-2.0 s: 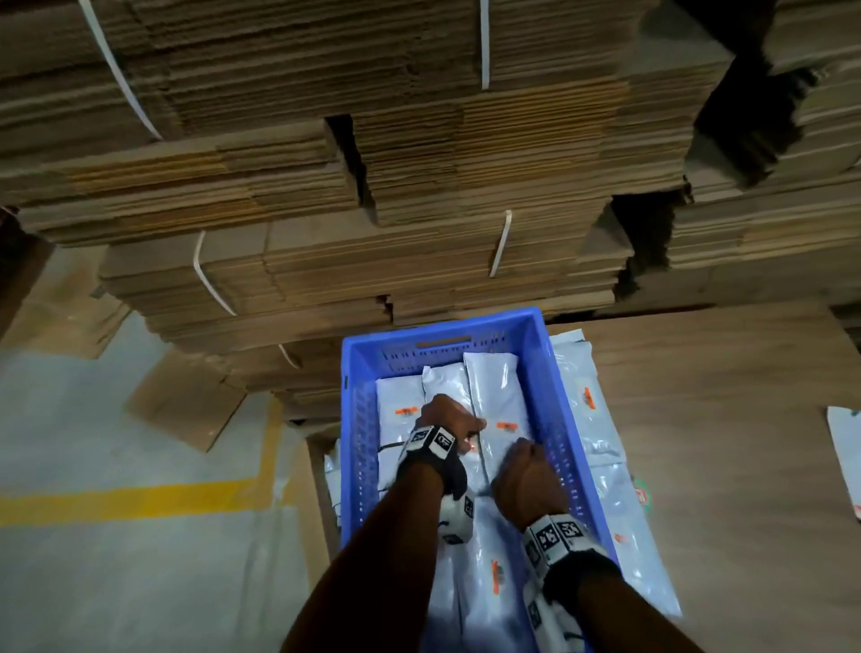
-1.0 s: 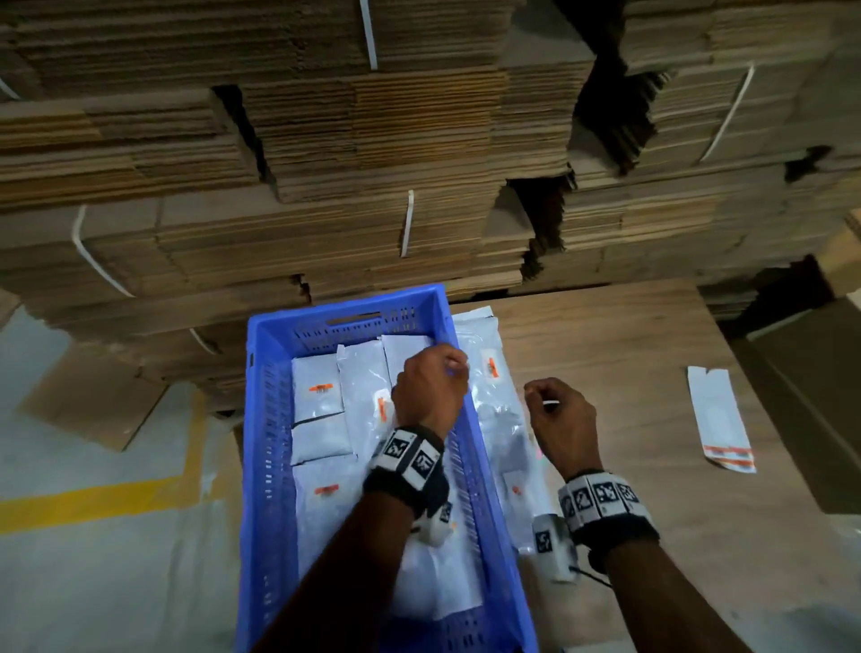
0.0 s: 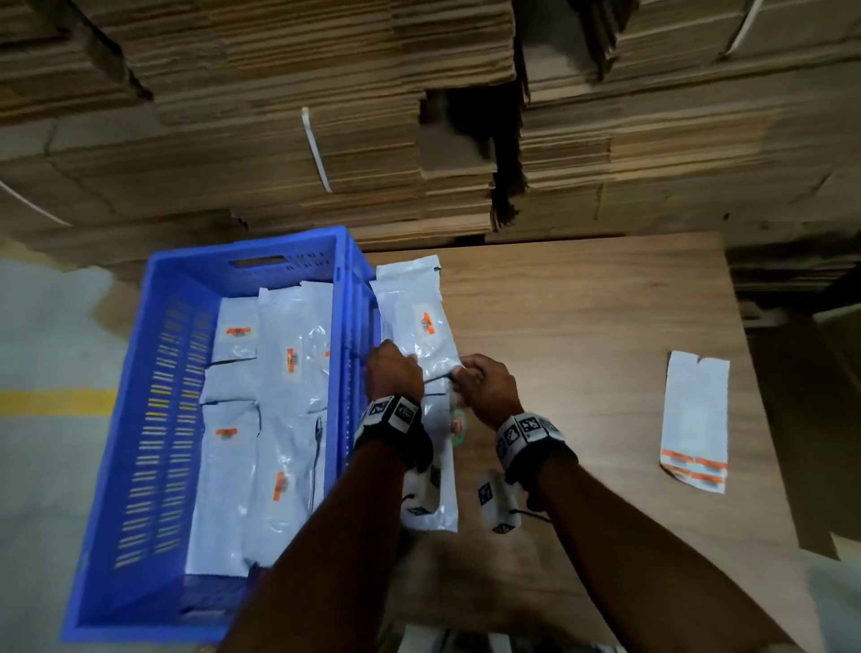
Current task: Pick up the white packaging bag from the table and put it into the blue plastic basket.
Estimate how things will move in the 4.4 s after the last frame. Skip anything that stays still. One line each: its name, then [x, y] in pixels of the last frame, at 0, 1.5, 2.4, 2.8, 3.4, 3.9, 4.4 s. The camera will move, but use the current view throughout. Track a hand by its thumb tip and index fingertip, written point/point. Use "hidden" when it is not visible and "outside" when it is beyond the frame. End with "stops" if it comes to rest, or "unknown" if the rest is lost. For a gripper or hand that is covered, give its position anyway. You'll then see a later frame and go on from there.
small white packaging bag: [416, 323] [562, 419] stops
worn orange sticker: [428, 323] [578, 426] [578, 427] [578, 427] [574, 427] [577, 423] [587, 421]
left hand: [410, 354]/[393, 353] [561, 414]/[547, 390] [576, 461]/[557, 408] [571, 462]/[557, 402] stops
right hand: [454, 369]/[453, 372] [596, 453]/[591, 446] [593, 447]/[585, 435] [593, 451]/[582, 438] [590, 441]/[582, 441] [595, 433]/[592, 434] [608, 430]/[606, 430]

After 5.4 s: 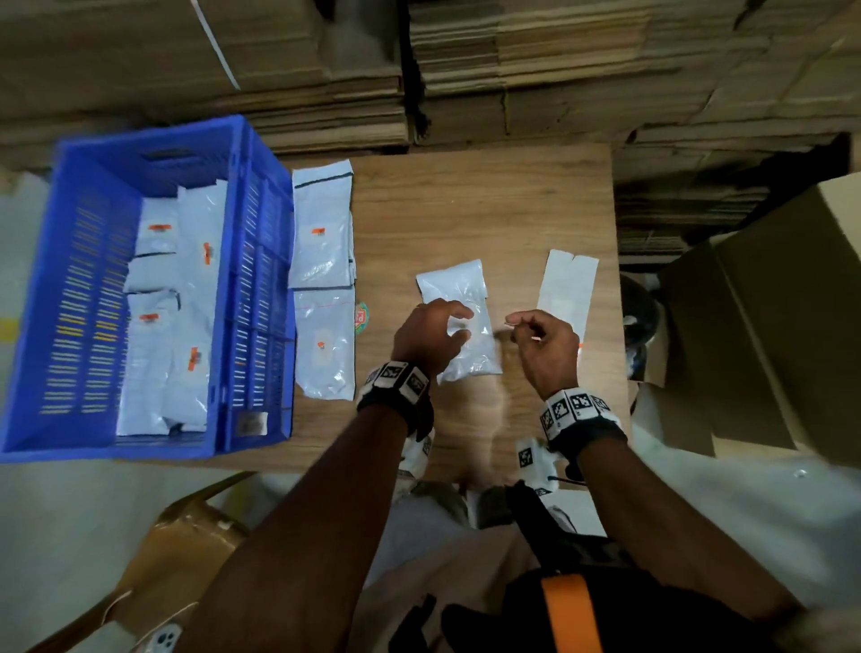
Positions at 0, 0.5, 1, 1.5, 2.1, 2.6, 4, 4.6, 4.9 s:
worn orange sticker: [503, 329] [580, 332] [628, 320] [672, 304] [667, 293] hidden hidden hidden hidden
left hand: [463, 332]/[471, 318] [514, 312]/[523, 303] [569, 309]/[577, 299] [596, 300]/[600, 273] [598, 302]/[601, 277] [597, 300]/[599, 279] [548, 359]/[545, 319] stops
right hand: [525, 329]/[508, 322] [586, 333]/[585, 326] [640, 327]/[631, 316] [689, 306]/[675, 302] [685, 303]/[669, 295] [688, 302]/[675, 297] [574, 344]/[567, 336] [569, 354]/[564, 346] [570, 356]/[564, 345]

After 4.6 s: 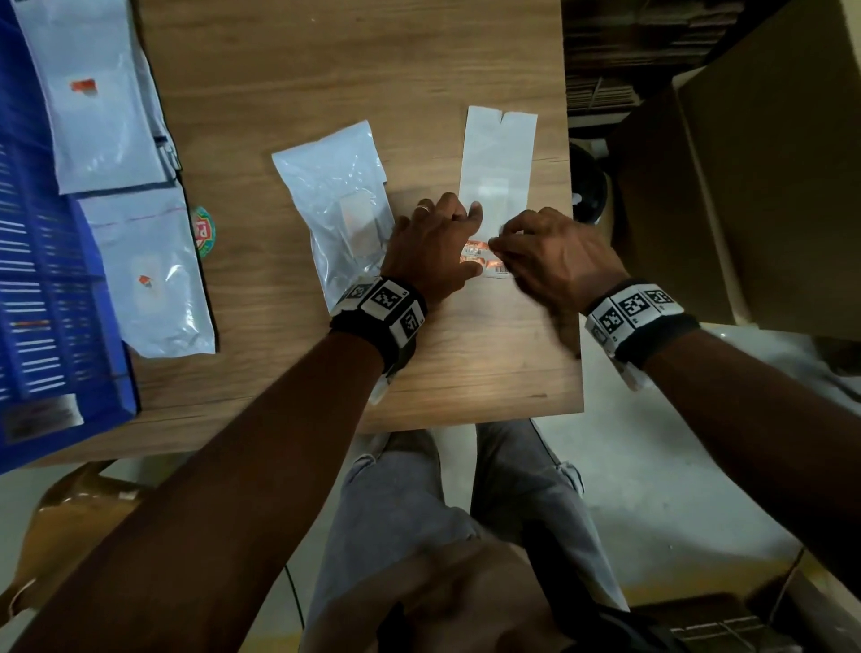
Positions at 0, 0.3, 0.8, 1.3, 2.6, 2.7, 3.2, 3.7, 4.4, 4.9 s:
orange barcode sticker: [492, 249] [492, 249] [497, 248] [505, 248] [549, 246] [555, 240] [547, 241] [518, 235] [451, 240] [414, 238]
left hand: [477, 265]/[470, 207] [480, 267]/[471, 209] [482, 263]/[472, 206] [483, 264]/[473, 204] [477, 263]/[474, 203] [478, 261]/[471, 204] [477, 252]/[491, 250] [472, 229]/[484, 214] [439, 233]/[444, 233] [390, 237]/[394, 241]
right hand: [505, 255]/[498, 243] [507, 257]/[499, 242] [513, 248]/[502, 240] [520, 248]/[505, 239] [571, 236]/[564, 234] [581, 231]/[574, 231] [557, 239]/[567, 236] [511, 239]/[531, 238] [449, 260]/[451, 181] [431, 234]/[423, 241]

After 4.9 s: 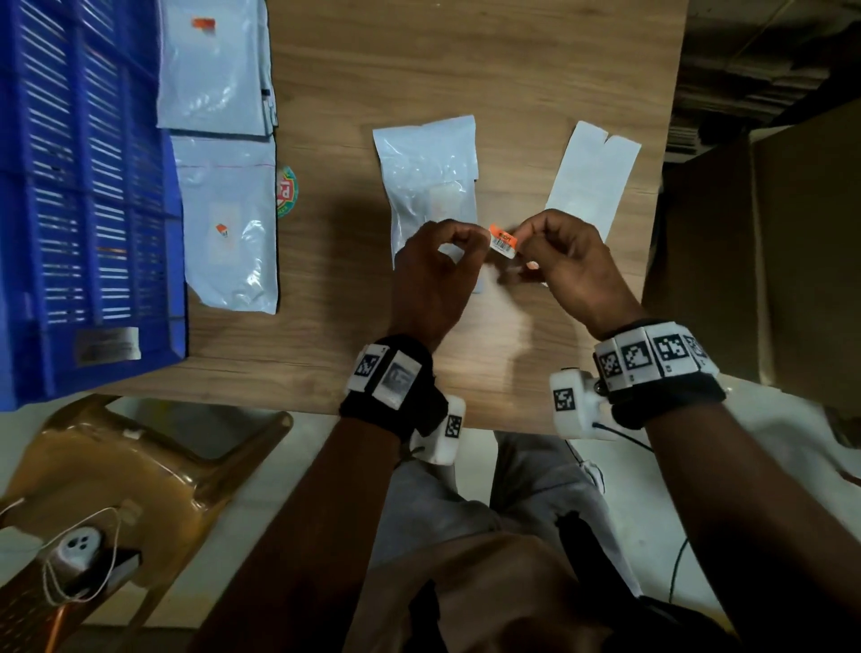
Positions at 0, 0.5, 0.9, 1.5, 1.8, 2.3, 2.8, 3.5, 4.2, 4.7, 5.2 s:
small white packaging bag: [432, 195] [432, 195] [432, 195] [432, 195] [432, 195] [432, 195] [432, 195] [432, 195] [432, 195] [422, 212] [430, 211]
orange barcode sticker: [502, 241] [450, 227] [453, 220] [444, 204] [442, 219] stops
left hand: [481, 236]/[482, 241] [438, 227]/[438, 233] [454, 241]/[448, 250] [444, 215]/[456, 222] [444, 233]/[455, 239] [450, 234]/[458, 242] [445, 234]/[452, 250] [432, 237]/[443, 251] [449, 233]/[455, 254] [444, 236]/[449, 252] [436, 249]/[429, 265]
right hand: [520, 241]/[513, 246] [469, 230]/[468, 231] [472, 210]/[469, 199] [448, 183]/[446, 185] [444, 199]/[440, 200] [447, 202]/[444, 205] [444, 206]/[444, 200] [436, 204]/[446, 194] [451, 198]/[446, 188] [447, 195]/[449, 187] [452, 151]/[440, 134]

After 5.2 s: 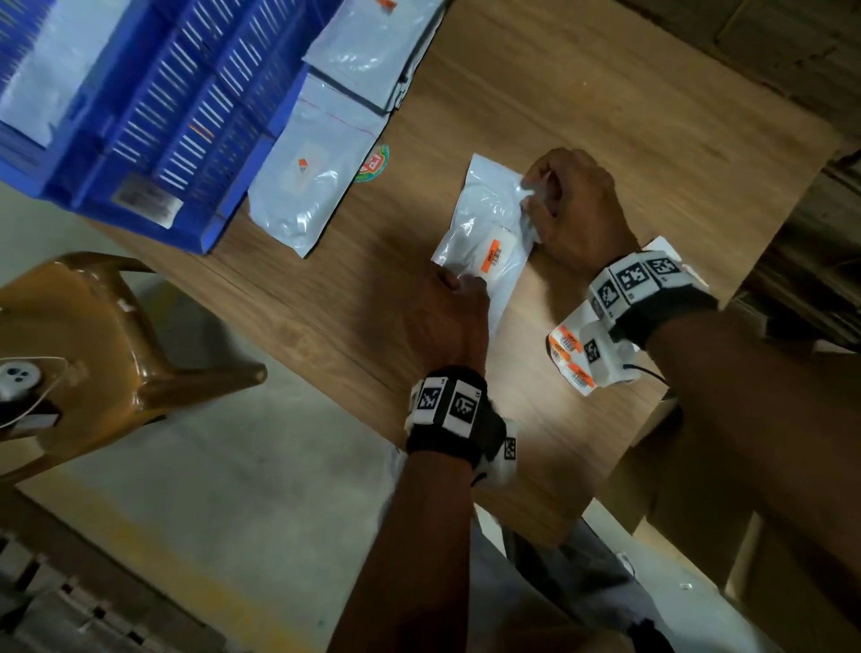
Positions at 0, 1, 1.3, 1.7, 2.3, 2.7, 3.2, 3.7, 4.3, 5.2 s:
small white packaging bag: [486, 242] [605, 54] outside outside outside outside [139, 29] [123, 26] [95, 37] [95, 37]
orange barcode sticker: [492, 256] [622, 57] outside outside outside outside [144, 47] [134, 38] [94, 36] [94, 36]
left hand: [473, 276]/[460, 286] outside/[486, 37] outside outside outside outside [165, 75]/[168, 70] [168, 17]/[207, 7] outside [272, 166]/[273, 158]
right hand: [532, 201]/[529, 182] [735, 53]/[711, 50] unknown

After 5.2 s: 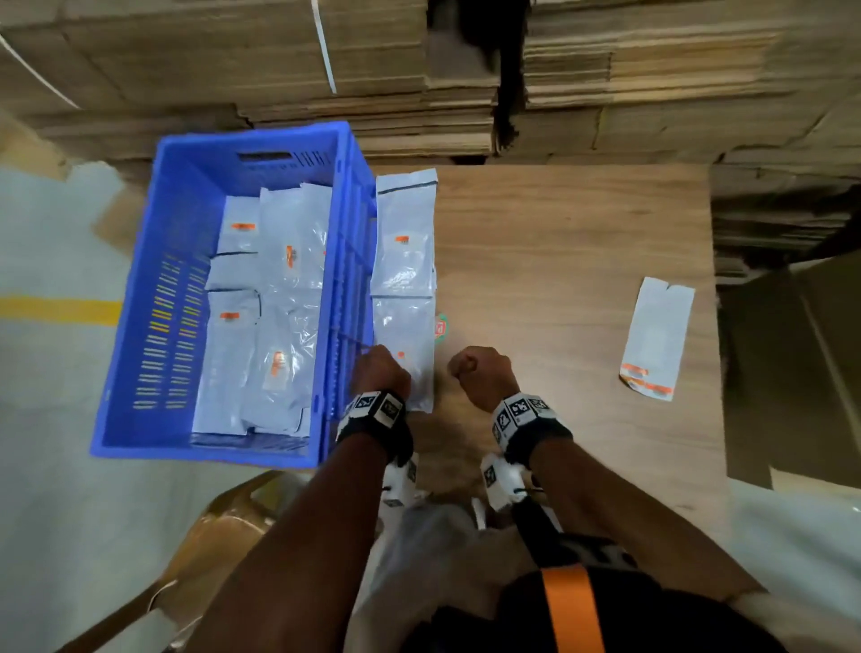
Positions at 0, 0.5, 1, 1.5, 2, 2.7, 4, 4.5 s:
white packaging bag with pink line: [405, 350] [410, 357] [507, 361] [559, 320] [558, 312] stops
small orange sticker scrap: [402, 355] [408, 368] [508, 374] [557, 332] [555, 329] [553, 330] [580, 341] [651, 344]
left hand: [393, 370]/[385, 363] [398, 393]/[389, 392] [496, 391]/[482, 386] [537, 348]/[526, 341] [539, 314]/[538, 309] [554, 313]/[540, 309] [552, 311]/[544, 308] [607, 301]/[619, 298]
right hand: [463, 372]/[449, 374] [437, 394]/[438, 384] [545, 407]/[534, 409] [594, 363]/[590, 359] [578, 335]/[571, 330] [561, 336]/[558, 329] [589, 346]/[587, 337] [656, 354]/[654, 342]

